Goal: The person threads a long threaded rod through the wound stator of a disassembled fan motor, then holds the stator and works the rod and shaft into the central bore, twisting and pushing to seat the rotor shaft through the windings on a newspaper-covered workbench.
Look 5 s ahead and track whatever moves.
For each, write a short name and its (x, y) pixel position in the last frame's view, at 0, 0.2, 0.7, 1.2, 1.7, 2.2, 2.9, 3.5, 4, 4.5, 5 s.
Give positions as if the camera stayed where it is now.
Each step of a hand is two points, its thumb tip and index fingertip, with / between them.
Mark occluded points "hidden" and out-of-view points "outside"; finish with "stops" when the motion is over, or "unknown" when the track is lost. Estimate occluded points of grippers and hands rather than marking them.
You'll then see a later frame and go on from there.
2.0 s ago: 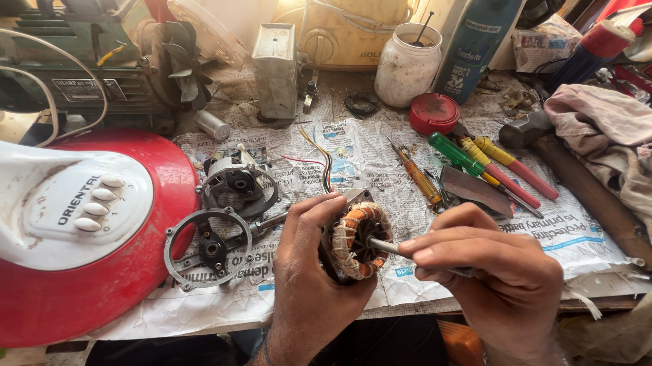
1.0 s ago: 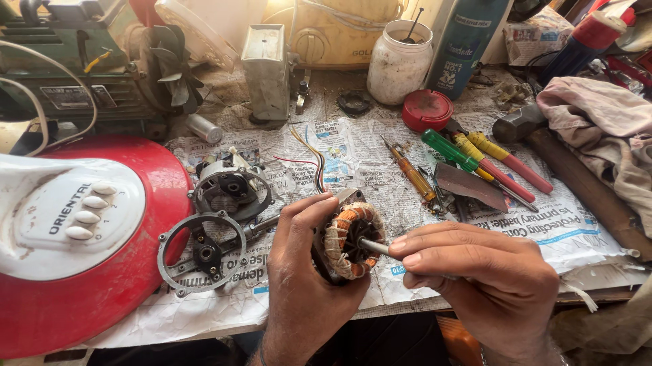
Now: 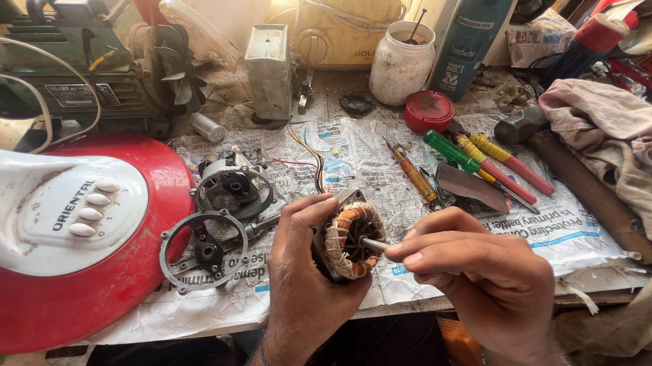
copper-wound motor stator with wires: (347, 239) (349, 238) (348, 237) (348, 237) (352, 237) (354, 239) (354, 239) (363, 246) (369, 252) (373, 258) (380, 263)
rotor with long threaded steel shaft: (381, 246) (390, 247) (389, 246) (387, 246) (392, 247) (396, 250) (396, 252) (403, 262) (404, 273) (410, 279) (414, 288)
left hand: (369, 263)/(334, 200) (370, 264)/(336, 201) (369, 263)/(334, 199) (371, 262)/(335, 200) (373, 263)/(340, 200) (375, 266)/(343, 201) (376, 265)/(342, 199) (379, 273)/(352, 207) (383, 279)/(359, 210) (394, 287)/(369, 214) (399, 294)/(376, 219)
right hand: (416, 277)/(415, 256) (409, 280)/(422, 233) (427, 286)/(432, 258) (424, 282)/(425, 256) (421, 280)/(426, 255) (412, 275)/(429, 252) (442, 282)/(438, 258) (447, 288)/(448, 263) (441, 309)/(442, 283) (443, 315)/(451, 286) (448, 353)/(451, 316)

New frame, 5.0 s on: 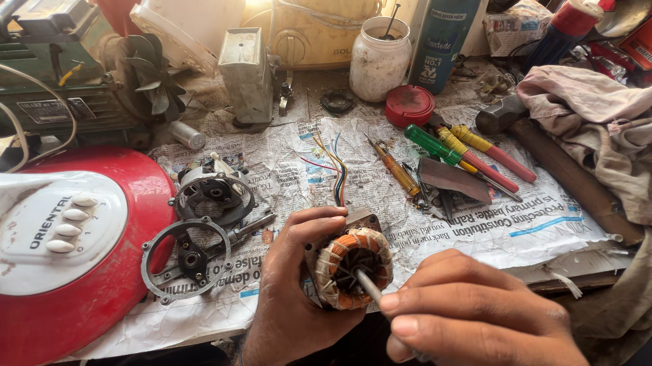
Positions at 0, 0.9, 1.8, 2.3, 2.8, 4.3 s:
copper-wound motor stator with wires: (349, 264) (341, 256) (340, 253) (344, 256) (343, 252) (340, 250)
rotor with long threaded steel shaft: (372, 290) (371, 280) (373, 274) (376, 279) (374, 276) (367, 265)
left hand: (372, 294)/(342, 220) (365, 284)/(330, 215) (359, 278)/(325, 212) (366, 285)/(333, 211) (358, 283)/(328, 212) (356, 277)/(325, 209)
right hand: (407, 354)/(405, 317) (409, 321)/(411, 288) (401, 308)/(415, 280) (378, 318)/(414, 282) (381, 316)/(404, 281) (405, 309)/(403, 288)

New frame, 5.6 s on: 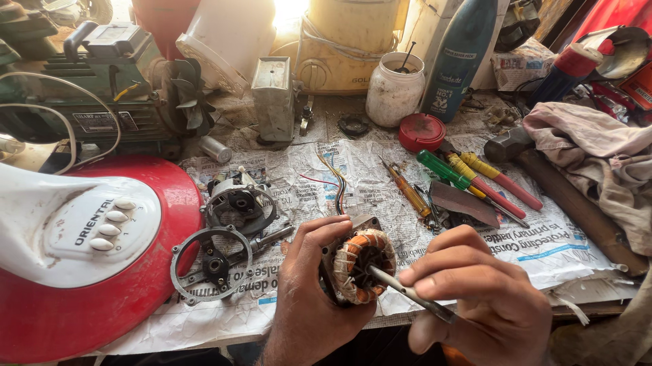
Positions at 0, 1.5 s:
right hand: (414, 335)/(429, 289) (419, 315)/(426, 293)

